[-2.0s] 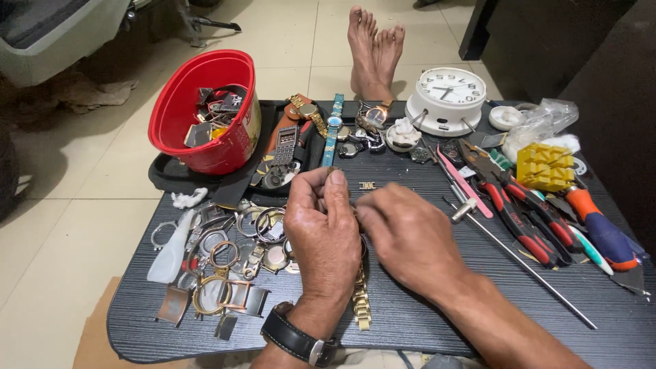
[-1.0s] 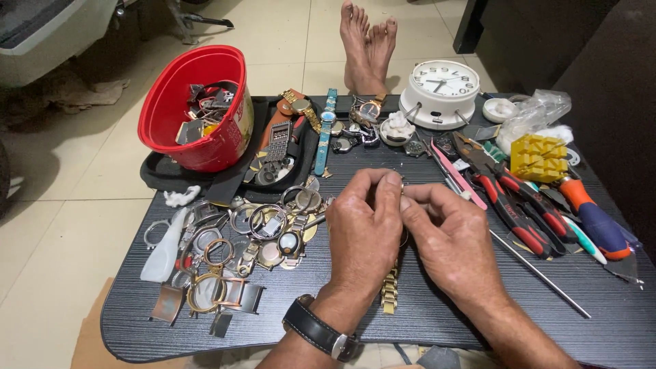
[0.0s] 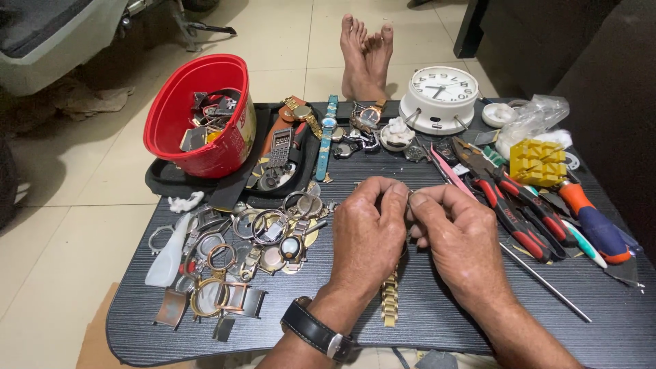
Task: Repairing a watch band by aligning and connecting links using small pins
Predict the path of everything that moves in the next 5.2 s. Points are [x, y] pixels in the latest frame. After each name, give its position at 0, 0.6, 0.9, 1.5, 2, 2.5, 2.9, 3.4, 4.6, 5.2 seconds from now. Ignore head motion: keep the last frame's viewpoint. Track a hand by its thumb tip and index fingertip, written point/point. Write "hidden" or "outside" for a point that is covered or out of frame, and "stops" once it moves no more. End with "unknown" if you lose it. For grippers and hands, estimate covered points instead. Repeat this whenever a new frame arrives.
gold metal-band wristwatch: [397, 261] [390, 276] [389, 278] [388, 279] [397, 250] [395, 250] [397, 252] [410, 249] [409, 234] [402, 237]
left hand: [397, 191]/[403, 200] [392, 191]/[400, 203] [394, 192]/[402, 204] [393, 191]/[401, 204] [397, 191]/[405, 186] [390, 203]/[398, 179] [394, 205]/[403, 181] [412, 213]/[413, 206] [402, 204]/[408, 192] [402, 199]/[406, 201]
right hand: [415, 201]/[407, 211] [417, 204]/[411, 211] [419, 205]/[410, 213] [420, 206]/[412, 213] [423, 196]/[416, 197] [425, 198]/[419, 199] [418, 202]/[414, 204] [428, 197]/[428, 198] stops

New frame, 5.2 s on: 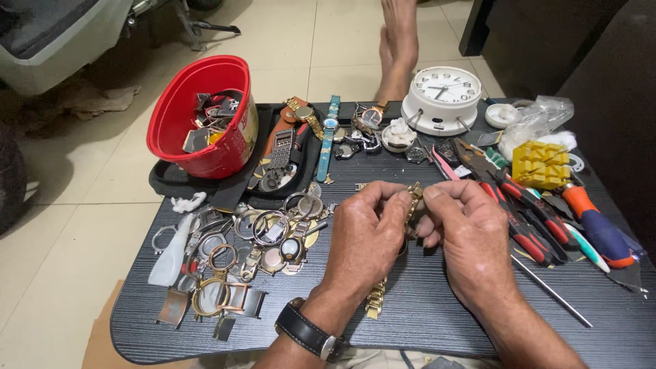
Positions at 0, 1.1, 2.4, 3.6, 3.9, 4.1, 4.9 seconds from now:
gold metal-band wristwatch: [405, 238] [376, 287] [369, 291] stops
right hand: [432, 195]/[428, 197] [428, 200]/[420, 204] [430, 207]/[418, 219] [425, 203]/[417, 215] stops

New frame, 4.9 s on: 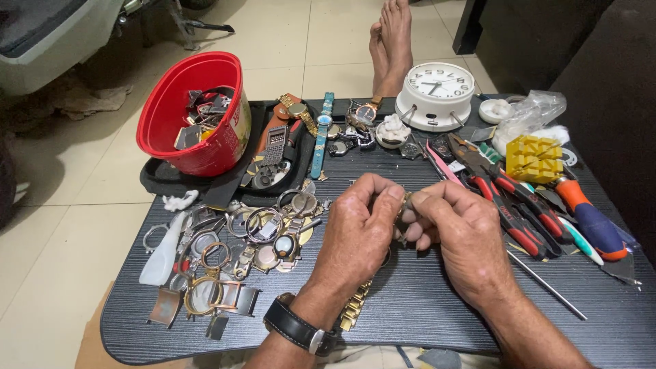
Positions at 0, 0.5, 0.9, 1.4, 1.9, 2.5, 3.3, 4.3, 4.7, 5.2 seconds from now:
gold metal-band wristwatch: [362, 289] [362, 288] [362, 288] [362, 287] [362, 288] [363, 289] [363, 289] [366, 288] [364, 294] [356, 313]
right hand: [423, 198]/[411, 211] [418, 206]/[414, 211] [412, 207]/[408, 210] [422, 197]/[413, 209] [422, 198]/[414, 206] [421, 199]/[415, 206] [420, 211]/[427, 183] [415, 200]/[407, 211] [427, 190]/[413, 201] [426, 201]/[417, 205]

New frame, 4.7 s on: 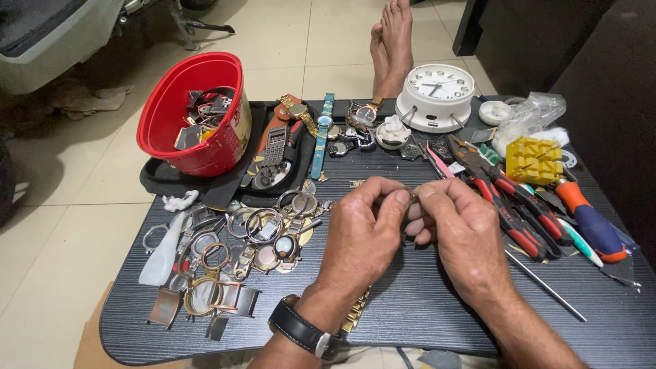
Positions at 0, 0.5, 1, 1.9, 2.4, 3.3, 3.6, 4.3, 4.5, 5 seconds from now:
gold metal-band wristwatch: [364, 295] [356, 314] [362, 298] stops
right hand: [427, 192]/[413, 203] [425, 202]/[417, 207] [423, 202]/[417, 194] [416, 201]/[407, 211] [425, 195]/[414, 205] [424, 199]/[412, 213] [427, 195]/[414, 210] [413, 205]/[408, 208] [426, 196]/[412, 208] [416, 206]/[413, 211]

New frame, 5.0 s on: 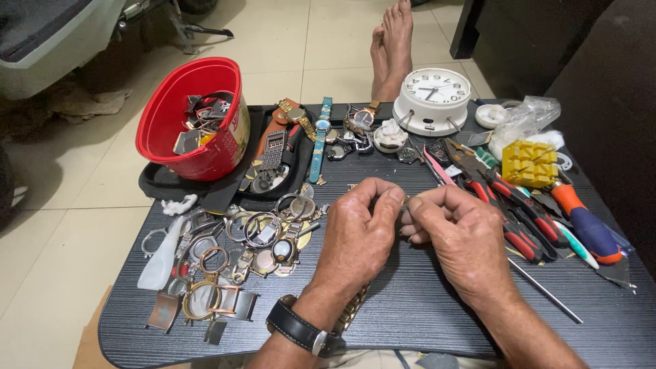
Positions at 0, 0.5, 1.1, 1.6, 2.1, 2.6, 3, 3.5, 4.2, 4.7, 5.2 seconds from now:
gold metal-band wristwatch: [359, 296] [355, 296] [359, 295] [357, 294] [362, 289] [355, 311] [355, 316] [360, 298] [377, 261] [378, 252] [361, 293]
left hand: [396, 197]/[403, 205] [397, 197]/[403, 211] [395, 198]/[407, 214] [394, 195]/[404, 210] [395, 195]/[404, 205] [406, 202]/[413, 197] [406, 198]/[417, 196] [396, 192]/[409, 192] [392, 209]/[381, 170] [390, 207]/[382, 174] [394, 204]/[403, 203]
right hand: [414, 209]/[411, 213] [422, 205]/[410, 224] [416, 214]/[417, 230] [411, 213]/[406, 233] [423, 203]/[409, 220] [423, 201]/[413, 218] [421, 205]/[411, 220] [413, 202]/[405, 210] [411, 204]/[405, 211] [404, 207]/[399, 218] [414, 198]/[406, 210]

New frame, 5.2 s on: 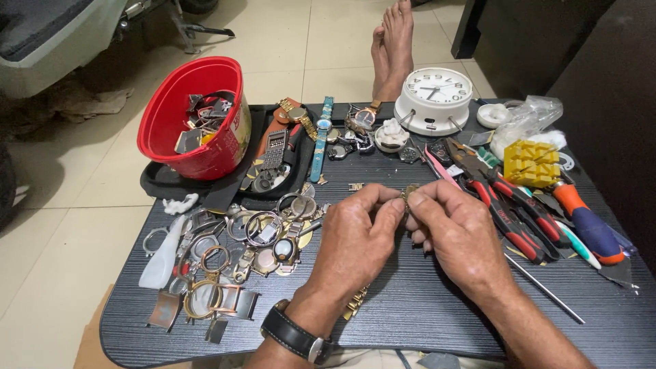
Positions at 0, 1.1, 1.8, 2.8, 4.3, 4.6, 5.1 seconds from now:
gold metal-band wristwatch: [362, 292] [402, 226] [396, 228] [397, 233] [407, 215] [408, 208] [417, 205]
left hand: [395, 204]/[404, 203] [392, 212]/[397, 225] [393, 203]/[396, 215] [397, 201]/[400, 210] [400, 187]/[407, 202] [396, 184]/[408, 196] [411, 199]/[419, 198]
right hand: [415, 198]/[407, 210] [412, 215]/[412, 235] [412, 208]/[408, 226] [413, 213]/[407, 230] [425, 201]/[418, 209] [429, 198]/[421, 203] [427, 201]/[424, 202]

